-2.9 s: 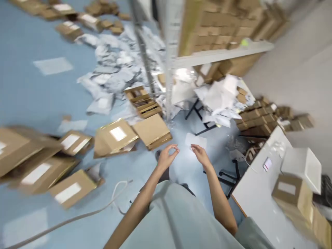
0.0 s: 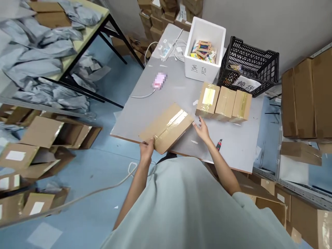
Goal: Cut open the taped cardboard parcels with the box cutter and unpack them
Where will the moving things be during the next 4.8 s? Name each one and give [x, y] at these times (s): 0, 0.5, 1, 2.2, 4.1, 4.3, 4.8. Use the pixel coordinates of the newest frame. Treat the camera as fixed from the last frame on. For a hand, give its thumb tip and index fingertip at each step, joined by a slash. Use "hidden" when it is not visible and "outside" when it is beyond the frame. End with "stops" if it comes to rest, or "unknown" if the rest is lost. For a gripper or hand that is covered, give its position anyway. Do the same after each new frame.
right hand: [191, 122]/[196, 116] [183, 144]/[188, 139] [179, 134]/[188, 129] [182, 135]/[187, 126] [185, 134]/[186, 130] [184, 138]/[184, 134] [180, 136]/[186, 128]

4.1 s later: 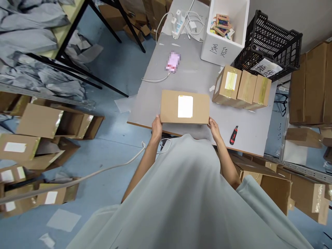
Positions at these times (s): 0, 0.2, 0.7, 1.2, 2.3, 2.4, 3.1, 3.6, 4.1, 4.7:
long taped cardboard parcel: [185, 108] [185, 108] [185, 110] [184, 110] [207, 111] [207, 111] [183, 109] [167, 104] [172, 108] [190, 114]
left hand: [156, 113]/[165, 114] [157, 115]/[164, 115] [148, 108]/[157, 107] [163, 106]/[161, 103] [225, 119]/[229, 113] [223, 118]/[225, 115] [168, 97]/[163, 98] [141, 92]/[143, 99] [150, 96]/[147, 95] [188, 102]/[172, 92]
right hand: [209, 119]/[206, 116] [207, 122]/[204, 119] [209, 119]/[210, 112] [201, 119]/[204, 113] [223, 122]/[220, 119] [225, 123]/[221, 121] [201, 115]/[201, 116] [151, 129]/[155, 113] [180, 125]/[186, 112] [217, 119]/[218, 117]

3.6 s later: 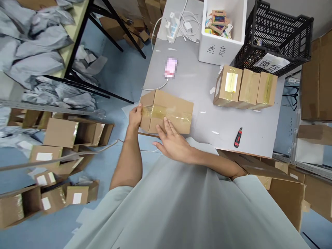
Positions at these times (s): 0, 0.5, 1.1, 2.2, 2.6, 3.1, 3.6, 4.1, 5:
long taped cardboard parcel: [167, 113] [172, 116] [190, 121] [184, 120] [194, 120] [204, 118] [207, 117] stops
small taped box with white labels: [228, 86] [228, 86] [228, 86] [243, 84] stops
small taped cardboard box: [248, 89] [248, 89] [248, 89] [264, 89] stops
small taped cardboard box: [267, 91] [267, 91] [267, 91] [283, 92] stops
red and black box cutter: [238, 138] [238, 138] [238, 138] [238, 138] [240, 134] [232, 122] [205, 119] [196, 116] [193, 118]
left hand: [141, 103]/[144, 110] [150, 106]/[147, 105] [188, 109]/[170, 100] [237, 97]/[233, 91] [192, 102]/[182, 90] [193, 119]/[179, 107] [197, 122]/[191, 107] stops
right hand: [150, 143]/[153, 126] [179, 136]/[185, 121] [219, 124]/[220, 121] [257, 107]/[269, 111] [236, 135]/[240, 134] [232, 122]/[229, 124] [203, 119]/[203, 117] [196, 117]/[196, 117] [197, 119]/[195, 116]

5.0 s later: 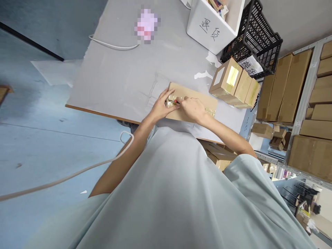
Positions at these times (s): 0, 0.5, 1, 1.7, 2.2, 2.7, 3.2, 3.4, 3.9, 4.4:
long taped cardboard parcel: [191, 104] [190, 105] [190, 106] [172, 102] [190, 104] [194, 111] [196, 110] [195, 111] stops
red and black box cutter: [177, 102] [196, 108] [221, 115] [222, 119] [223, 111] [216, 113] [190, 120] [186, 117] [179, 118] [180, 131]
left hand: [180, 107]/[174, 90] [179, 109]/[174, 90] [179, 107]/[173, 90] [153, 97]/[146, 82] [166, 107]/[159, 91] [179, 93]/[182, 88] [182, 97]/[181, 87] [181, 98]/[182, 88] [179, 100]/[184, 92] [182, 101]/[185, 96]
right hand: [182, 104]/[178, 101] [197, 108]/[196, 108] [219, 115]/[218, 114] [219, 112]/[214, 114] [216, 111]/[216, 112] [214, 112]/[214, 106] [190, 124]/[187, 116] [185, 121]/[184, 113] [181, 123]/[182, 119] [181, 139]/[184, 137]

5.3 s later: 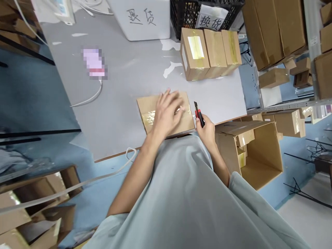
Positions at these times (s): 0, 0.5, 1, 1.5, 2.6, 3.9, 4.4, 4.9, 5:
long taped cardboard parcel: [165, 113] [165, 114] [164, 114] [166, 114] [167, 115] [166, 115] [159, 116] [154, 118] [167, 114]
red and black box cutter: [199, 115] [194, 115] [194, 118] [196, 127] [194, 118] hidden [204, 111] [192, 112] [201, 108]
left hand: [183, 108]/[184, 102] [189, 111]/[189, 104] [189, 111]/[190, 103] [189, 112]/[190, 104] [188, 111]/[188, 104] [189, 111]/[188, 104] [173, 111]/[168, 101] [135, 120]/[133, 105] [135, 120]/[135, 106]
right hand: [198, 118]/[196, 115] [194, 120]/[192, 115] [194, 124]/[197, 116] [200, 135]/[200, 129] [197, 124]/[194, 121] unknown

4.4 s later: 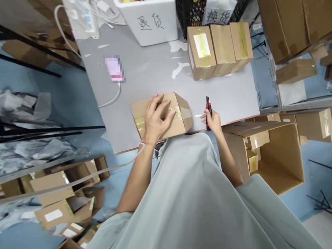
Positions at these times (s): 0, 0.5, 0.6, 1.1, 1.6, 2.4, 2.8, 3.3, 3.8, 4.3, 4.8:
long taped cardboard parcel: [162, 116] [159, 117] [171, 113] [178, 113] [176, 112] [180, 111] [175, 115] [177, 115] [166, 116] [178, 110] [166, 117]
red and black box cutter: [209, 111] [198, 112] [206, 108] [203, 102] [168, 117] [197, 106] [192, 111] [209, 111] [200, 119] [199, 95] [186, 103]
left hand: [175, 112]/[171, 102] [138, 120]/[139, 106] [140, 120]/[141, 106] [162, 123]/[157, 113] [163, 125]/[161, 114] [163, 123]/[160, 115] [161, 114]/[154, 107] [160, 112]/[153, 105] [137, 113]/[135, 112] [160, 115]/[160, 113] [141, 114]/[140, 108]
right hand: [206, 111]/[204, 114] [196, 108]/[197, 114] [202, 107]/[202, 112] [201, 107]/[200, 100] [166, 119]/[168, 117] [197, 106]/[196, 108] [195, 111]/[191, 111] [213, 112]/[209, 112] [193, 111]/[198, 118] [193, 99]/[197, 100] [182, 109]/[182, 99]

